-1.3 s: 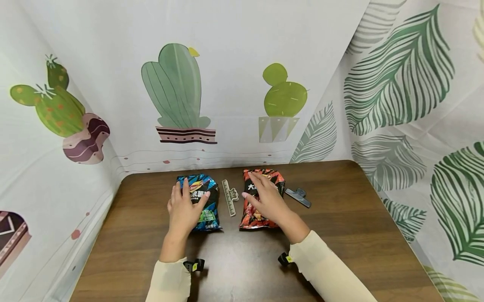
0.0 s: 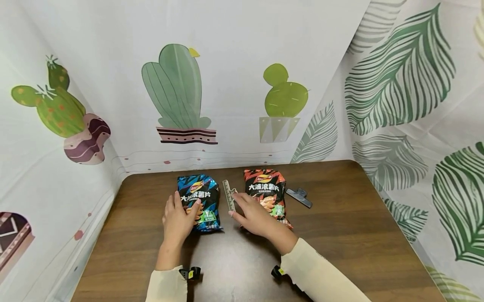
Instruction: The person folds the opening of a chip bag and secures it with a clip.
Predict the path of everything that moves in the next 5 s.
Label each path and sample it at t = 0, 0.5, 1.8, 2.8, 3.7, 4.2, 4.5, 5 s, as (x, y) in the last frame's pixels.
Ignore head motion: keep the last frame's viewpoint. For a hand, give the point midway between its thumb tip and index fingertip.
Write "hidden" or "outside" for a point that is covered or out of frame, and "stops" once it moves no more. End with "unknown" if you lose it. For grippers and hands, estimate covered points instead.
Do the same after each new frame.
right hand: (231, 204) (226, 207) (217, 216) (218, 211) (220, 203) stops

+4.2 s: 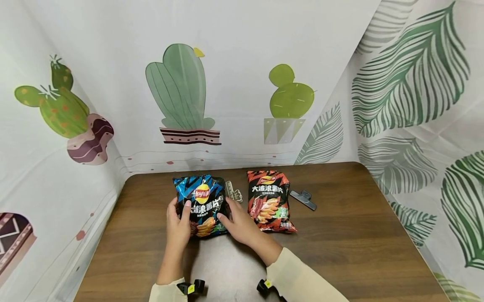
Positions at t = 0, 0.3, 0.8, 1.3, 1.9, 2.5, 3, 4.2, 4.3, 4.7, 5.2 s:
blue chip bag: (201, 206) (202, 209) (201, 215) (202, 217) (203, 217) (206, 218) stops
left hand: (185, 200) (183, 201) (180, 202) (178, 200) (169, 196) (199, 194) (203, 197) stops

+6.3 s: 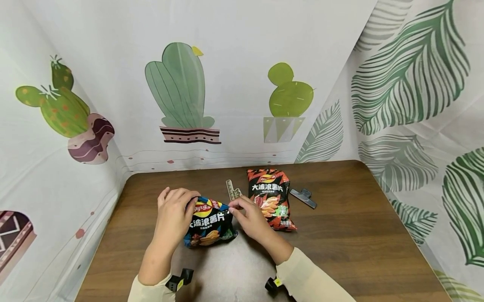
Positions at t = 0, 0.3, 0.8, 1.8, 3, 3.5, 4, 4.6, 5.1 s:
cream patterned bag clip: (234, 195) (234, 195) (234, 195) (233, 197) (228, 202) (229, 206) (227, 209) (227, 204) (227, 203)
right hand: (230, 209) (230, 209) (229, 207) (236, 194) (233, 201) (229, 202) (228, 207) (227, 201) (227, 200)

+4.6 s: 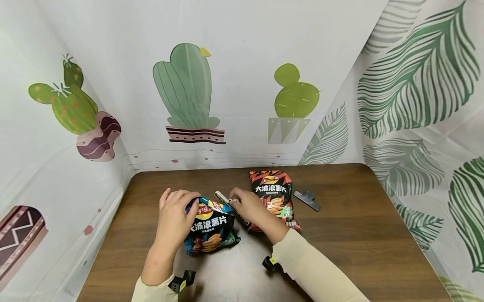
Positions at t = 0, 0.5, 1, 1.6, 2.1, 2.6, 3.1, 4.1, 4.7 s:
right hand: (231, 201) (231, 201) (233, 199) (238, 199) (240, 200) (239, 200) stops

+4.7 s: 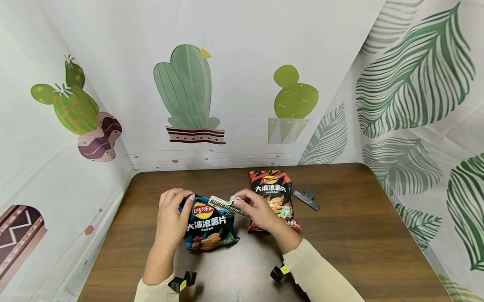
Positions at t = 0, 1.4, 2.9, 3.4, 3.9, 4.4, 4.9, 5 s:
cream patterned bag clip: (230, 206) (224, 207) (219, 206) (218, 205) (219, 206) (223, 205) (225, 203) (226, 202)
left hand: (194, 197) (195, 197) (196, 197) (195, 197) (195, 196) (181, 192) (186, 199) (187, 201)
right hand: (237, 202) (230, 201) (224, 199) (223, 199) (224, 200) (228, 198) (230, 195) (230, 194)

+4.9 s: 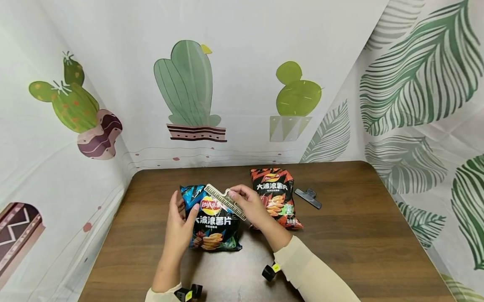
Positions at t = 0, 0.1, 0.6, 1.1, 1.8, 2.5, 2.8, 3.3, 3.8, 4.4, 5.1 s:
blue chip bag: (211, 220) (212, 219) (215, 217) (215, 216) (217, 215) (213, 213) (211, 210) (207, 207) stops
cream patterned bag clip: (226, 201) (227, 200) (229, 199) (232, 199) (232, 196) (226, 192) (224, 188) (219, 186) stops
left hand: (187, 198) (188, 199) (195, 206) (198, 209) (198, 211) (196, 209) (194, 207) (189, 204) (187, 200) stops
right hand: (231, 193) (231, 193) (234, 191) (236, 190) (237, 191) (237, 197) (231, 209) (225, 220) stops

